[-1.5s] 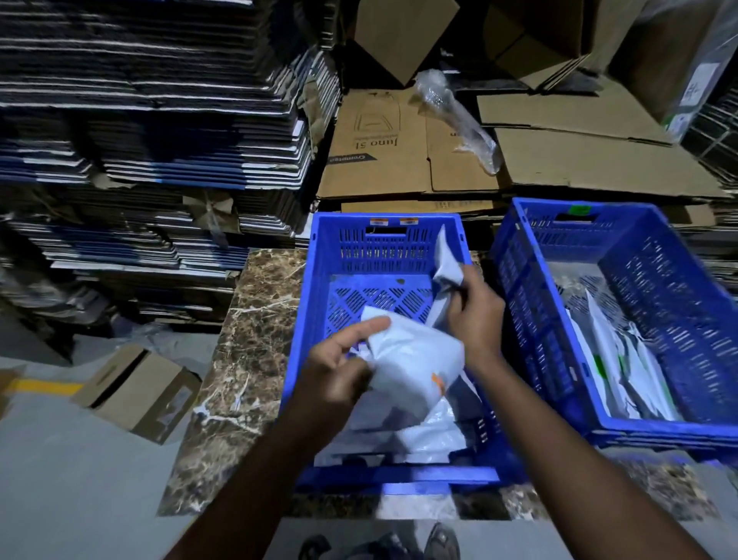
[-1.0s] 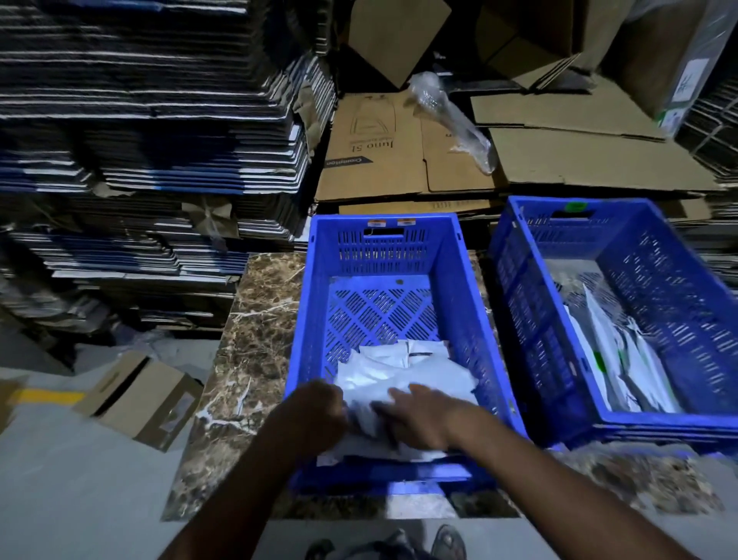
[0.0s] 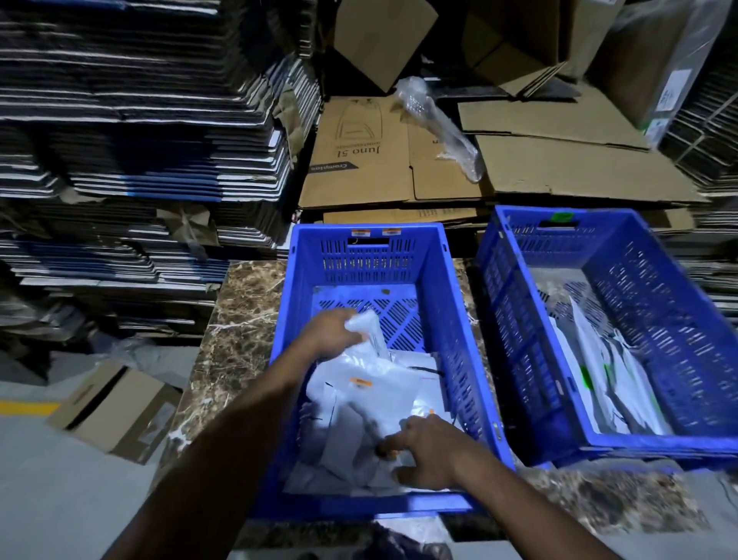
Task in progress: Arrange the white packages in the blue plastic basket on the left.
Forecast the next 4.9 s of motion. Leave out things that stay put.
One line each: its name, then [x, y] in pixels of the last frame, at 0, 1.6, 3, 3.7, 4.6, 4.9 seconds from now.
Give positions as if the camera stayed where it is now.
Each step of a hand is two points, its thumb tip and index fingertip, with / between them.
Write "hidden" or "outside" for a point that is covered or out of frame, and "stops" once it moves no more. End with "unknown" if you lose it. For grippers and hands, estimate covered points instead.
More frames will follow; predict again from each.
white package with black stripe: [369, 387] [363, 463] [290, 381] [334, 290] [328, 280] [326, 286]
left hand: [367, 335]/[355, 313] [370, 458]/[380, 453] [341, 401]/[333, 357] [319, 307]/[311, 276] [298, 292]/[289, 269] [297, 302]/[285, 267]
right hand: [396, 475]/[379, 448] [409, 370]/[405, 347] [384, 352]/[394, 328] [355, 312]/[371, 284] [318, 320]/[324, 305] [319, 313]/[327, 292]

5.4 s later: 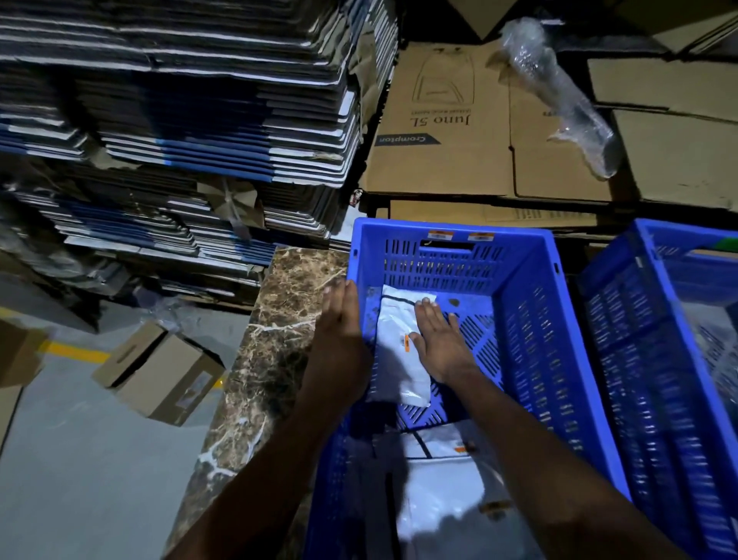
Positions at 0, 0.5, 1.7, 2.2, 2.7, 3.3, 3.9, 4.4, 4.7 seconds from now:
white package with black stripe: [401, 346] [384, 334] outside outside hidden hidden hidden hidden hidden
white package with black stripe: [455, 506] [455, 506] [454, 503] [445, 400] [389, 341] [388, 324] [391, 322] [392, 328] [386, 353]
left hand: [348, 334]/[344, 287] [357, 333]/[348, 288] [367, 335]/[375, 319] [424, 379]/[393, 338] [359, 317]/[351, 275] [351, 317]/[348, 284] [350, 313]/[345, 282] [352, 314]/[348, 281] [351, 310]/[348, 272]
right hand: [415, 332]/[423, 302] [373, 343]/[381, 310] [460, 524]/[454, 480] [466, 380]/[492, 365] [394, 346]/[411, 328] [369, 341]/[379, 315] [373, 317]/[390, 292] [368, 355]/[377, 321] [389, 352]/[395, 318]

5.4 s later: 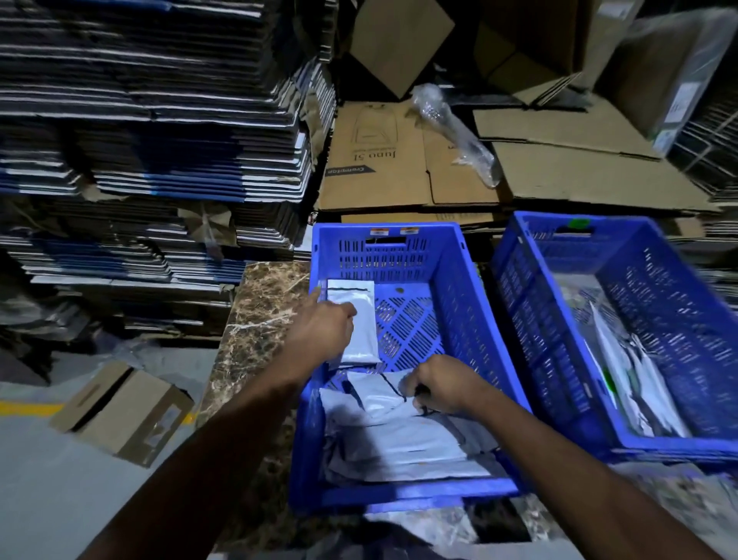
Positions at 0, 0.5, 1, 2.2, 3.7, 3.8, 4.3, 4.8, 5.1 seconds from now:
white package with orange label: [386, 394] [390, 356] [383, 322] [350, 311] stops
white package with orange label: [398, 436] [398, 436] [398, 436] [398, 436] [379, 407] [378, 407] [392, 363] [402, 296] [402, 295]
left hand: [347, 316]/[353, 311] [356, 305]/[358, 294] [371, 303]/[368, 295] [318, 288]/[319, 266] [321, 297]/[327, 285] [326, 303]/[332, 291] [400, 323]/[374, 309] [363, 298]/[356, 279] [363, 317]/[356, 301]
right hand: [423, 398]/[419, 399] [422, 345]/[426, 351] [396, 331]/[390, 326] [327, 312]/[334, 286] [409, 442]/[394, 400] [411, 439]/[397, 405] [417, 340]/[399, 326] [417, 321]/[410, 297] [400, 316]/[399, 297]

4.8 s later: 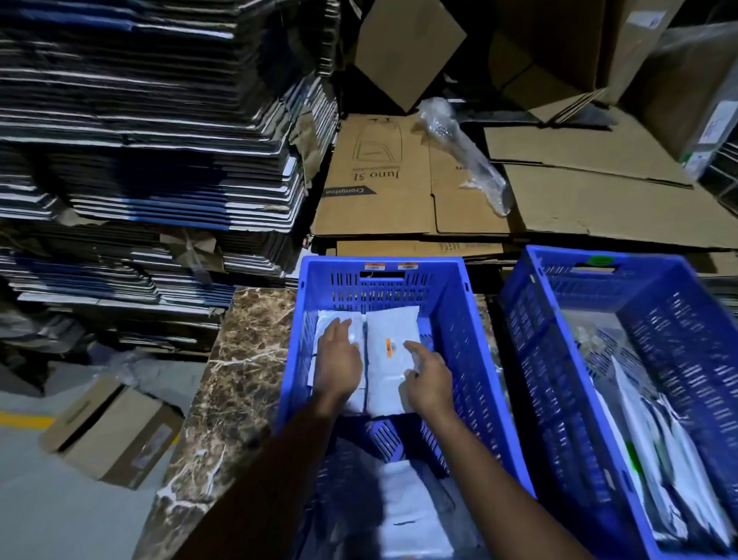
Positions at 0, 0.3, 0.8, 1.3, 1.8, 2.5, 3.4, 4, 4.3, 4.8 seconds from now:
white package with orange label: [392, 358] [394, 350] [392, 340] [393, 334] [391, 328] [393, 376] [393, 376] [393, 376] hidden hidden
white package with orange label: hidden hidden hidden hidden hidden [372, 493] [383, 493] [382, 444] [390, 361] [395, 340]
left hand: [353, 342]/[347, 320] [354, 360]/[349, 340] [353, 347]/[348, 338] [356, 345]/[353, 325] [354, 365]/[348, 343] [390, 442]/[373, 443] [376, 415]/[369, 426] [368, 388]/[361, 400] [361, 349]/[358, 343] [345, 327]/[348, 310]
right hand: [412, 373]/[406, 343] [395, 360]/[396, 337] [379, 353]/[380, 328] [382, 344]/[387, 320] [382, 375]/[384, 348] [404, 391]/[408, 390] [443, 395]/[448, 379] [390, 409]/[415, 378] [410, 357]/[409, 342] [381, 341]/[387, 318]

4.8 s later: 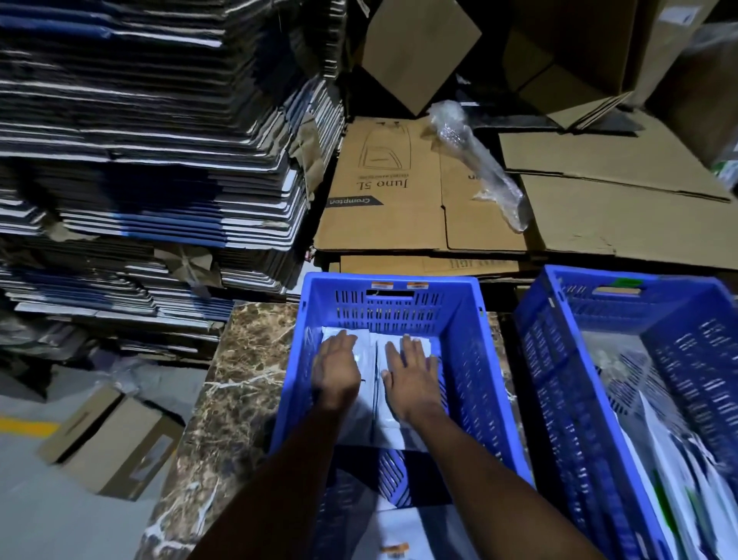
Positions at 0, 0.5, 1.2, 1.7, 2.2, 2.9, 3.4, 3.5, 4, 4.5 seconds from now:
white package with orange label: [402, 387] [397, 368] [401, 374] [404, 379] [405, 453] [405, 453] hidden hidden hidden hidden
white package with orange label: [398, 540] [398, 540] [398, 540] [398, 540] [399, 533] [400, 429] [403, 446] [409, 435] [400, 385] [402, 383]
left hand: [348, 352]/[351, 333] [361, 378]/[367, 355] [356, 392]/[357, 365] [362, 375]/[357, 348] [397, 558]/[374, 532] [391, 477]/[376, 484] [378, 454]/[361, 428] [368, 438]/[352, 419] [347, 388]/[344, 364] [356, 388]/[355, 373]
right hand: [386, 368]/[393, 342] [383, 375]/[384, 347] [390, 396]/[394, 365] [382, 391]/[396, 360] [436, 480]/[432, 471] [444, 464]/[452, 437] [415, 462]/[442, 421] [432, 453]/[450, 413] [412, 375]/[413, 362] [378, 377]/[383, 349]

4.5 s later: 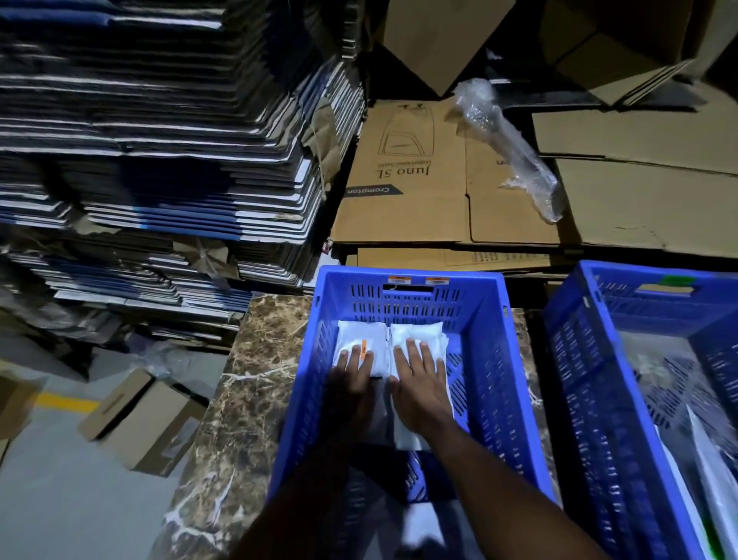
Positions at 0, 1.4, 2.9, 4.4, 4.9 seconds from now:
white package with orange label: hidden outside [361, 374] [345, 433] [345, 433]
left hand: [371, 385]/[371, 370] [427, 487]/[420, 475] [383, 354]/[371, 329] outside/[389, 556] outside/[387, 559]
right hand: [394, 375]/[401, 346] [489, 472]/[490, 441] [416, 391]/[410, 387] [440, 466]/[434, 443] [475, 485]/[457, 460]

